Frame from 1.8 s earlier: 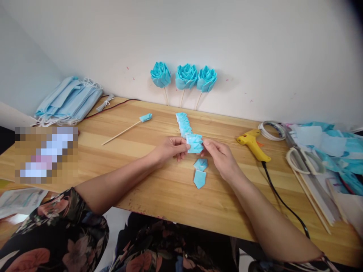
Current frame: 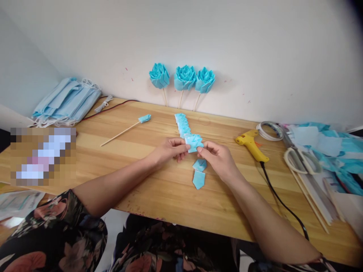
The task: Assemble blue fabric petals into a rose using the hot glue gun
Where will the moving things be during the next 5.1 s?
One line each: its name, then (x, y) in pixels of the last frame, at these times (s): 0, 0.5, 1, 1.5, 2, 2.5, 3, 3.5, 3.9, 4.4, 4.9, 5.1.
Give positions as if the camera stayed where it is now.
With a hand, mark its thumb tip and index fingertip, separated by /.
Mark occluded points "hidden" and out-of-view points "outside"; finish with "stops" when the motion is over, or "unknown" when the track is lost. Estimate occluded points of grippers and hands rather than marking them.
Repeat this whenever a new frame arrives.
yellow hot glue gun: (251, 144) (251, 144) (251, 144) (251, 144) (251, 144) (251, 144) (251, 144) (251, 144) (251, 144) (248, 143) (281, 135) (245, 144)
left hand: (192, 145)/(187, 152) (193, 150)/(185, 154) (192, 147)/(185, 153) (190, 148)/(186, 151) (192, 148)/(187, 151) (192, 143)/(187, 151) (189, 142)/(185, 148) (188, 139)/(184, 146) (186, 136)/(182, 144) stops
right hand: (197, 148)/(200, 156) (193, 148)/(196, 153) (198, 145)/(202, 153) (194, 146)/(198, 154) (194, 147)/(198, 154) (195, 146)/(199, 152) (196, 144)/(197, 153) (199, 146)/(197, 151) (246, 136)/(242, 136) (247, 149)/(250, 137) (274, 138)/(261, 137) (238, 153)/(229, 154)

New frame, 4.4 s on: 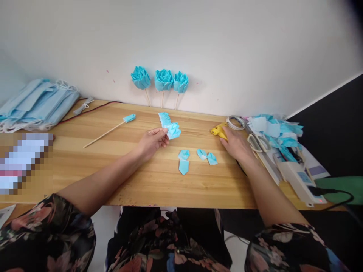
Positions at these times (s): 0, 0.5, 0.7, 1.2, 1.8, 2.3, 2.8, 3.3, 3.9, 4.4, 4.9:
yellow hot glue gun: (221, 133) (237, 120) (212, 127) (195, 142) (191, 142) (189, 140) (191, 137) (189, 135) (223, 128) (213, 133) (213, 133)
right hand: (221, 138)/(222, 129) (234, 123)/(226, 124) (210, 136)/(204, 139) (197, 152)/(190, 156) (194, 153)/(188, 154) (193, 151)/(191, 156) (196, 150)/(191, 152) (196, 148)/(195, 155) (216, 135)/(228, 123) (211, 143)/(206, 143) (201, 147)/(202, 149)

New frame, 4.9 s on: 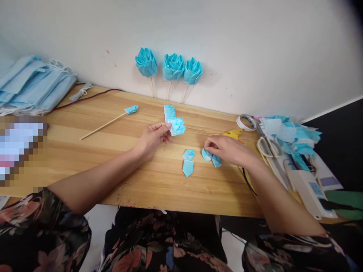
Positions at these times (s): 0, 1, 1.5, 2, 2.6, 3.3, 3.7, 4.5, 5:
folded blue fabric petal: (206, 154) (180, 136) (179, 134) (180, 133) (179, 135) (178, 139) (178, 140) (179, 143) (180, 139)
left hand: (173, 124)/(170, 132) (172, 122)/(173, 132) (173, 122)/(173, 131) (178, 127)/(177, 127) (175, 130)/(174, 127) (178, 135)/(178, 126) (178, 135)/(179, 126) (179, 137)/(179, 122) (178, 134)/(176, 120)
right hand: (208, 147)/(208, 150) (186, 135)/(185, 124) (185, 133)/(186, 124) (185, 132)/(186, 124) (190, 130)/(185, 124) (178, 137)/(187, 113) (181, 133)/(189, 113) (180, 136)/(185, 117) (191, 128)/(195, 113)

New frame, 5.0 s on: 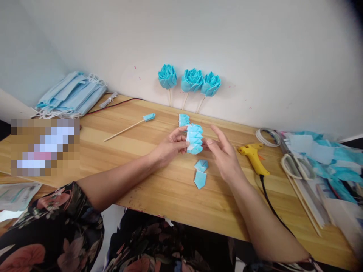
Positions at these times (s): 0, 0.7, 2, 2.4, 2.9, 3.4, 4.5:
strip of glued blue fabric petals: (192, 133) (193, 143) (183, 132) (185, 134) (184, 135) (184, 136) (185, 132)
folded blue fabric petal: (195, 150) (202, 163) (185, 147) (188, 151) (187, 152) (189, 149) (187, 142)
left hand: (193, 143)/(191, 130) (186, 130)/(192, 137) (186, 139)/(184, 144) (189, 144)/(185, 151) (187, 147)/(181, 152) (187, 144)/(179, 149) (185, 139)/(179, 147)
right hand: (206, 139)/(210, 124) (205, 151)/(204, 126) (200, 135)/(201, 122) (191, 145)/(193, 127) (189, 147)/(192, 127) (196, 140)/(199, 125) (228, 131)/(232, 117)

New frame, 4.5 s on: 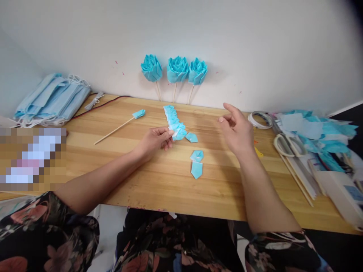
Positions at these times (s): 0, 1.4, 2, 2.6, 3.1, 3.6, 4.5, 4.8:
yellow hot glue gun: (257, 150) (257, 150) (257, 150) (257, 150) (245, 139) (236, 155) (200, 159) (200, 158)
folded blue fabric petal: (179, 135) (180, 145) (183, 144) (180, 138) stops
left hand: (177, 131)/(172, 141) (180, 141)/(173, 144) (180, 139)/(174, 143) (177, 134)/(171, 140) stops
right hand: (219, 119)/(222, 104) (178, 137)/(178, 122) (187, 131)/(189, 120) (249, 119)/(246, 110) (246, 145)/(251, 134) (232, 160)/(228, 155) (197, 164)/(193, 149) (197, 163)/(193, 150)

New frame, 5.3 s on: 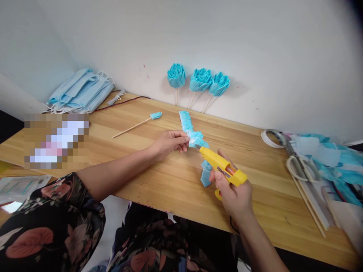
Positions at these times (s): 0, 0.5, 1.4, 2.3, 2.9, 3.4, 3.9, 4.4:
yellow hot glue gun: (222, 167) (225, 167) (274, 167) stops
folded blue fabric petal: (205, 145) (205, 145) (205, 145) (213, 145) (198, 152) stops
left hand: (193, 139)/(188, 142) (193, 138)/(188, 142) (191, 136)/(188, 140) (192, 138)/(189, 140) (195, 141)/(193, 144) (196, 143)/(193, 145) (197, 142)/(192, 145) (198, 146)/(190, 144)
right hand: (215, 171)/(214, 155) (216, 169)/(212, 156) (231, 156)/(226, 155) (219, 145)/(218, 133) (206, 152)/(206, 132) (205, 152)/(206, 132) (205, 152)/(205, 132) (210, 146)/(205, 133)

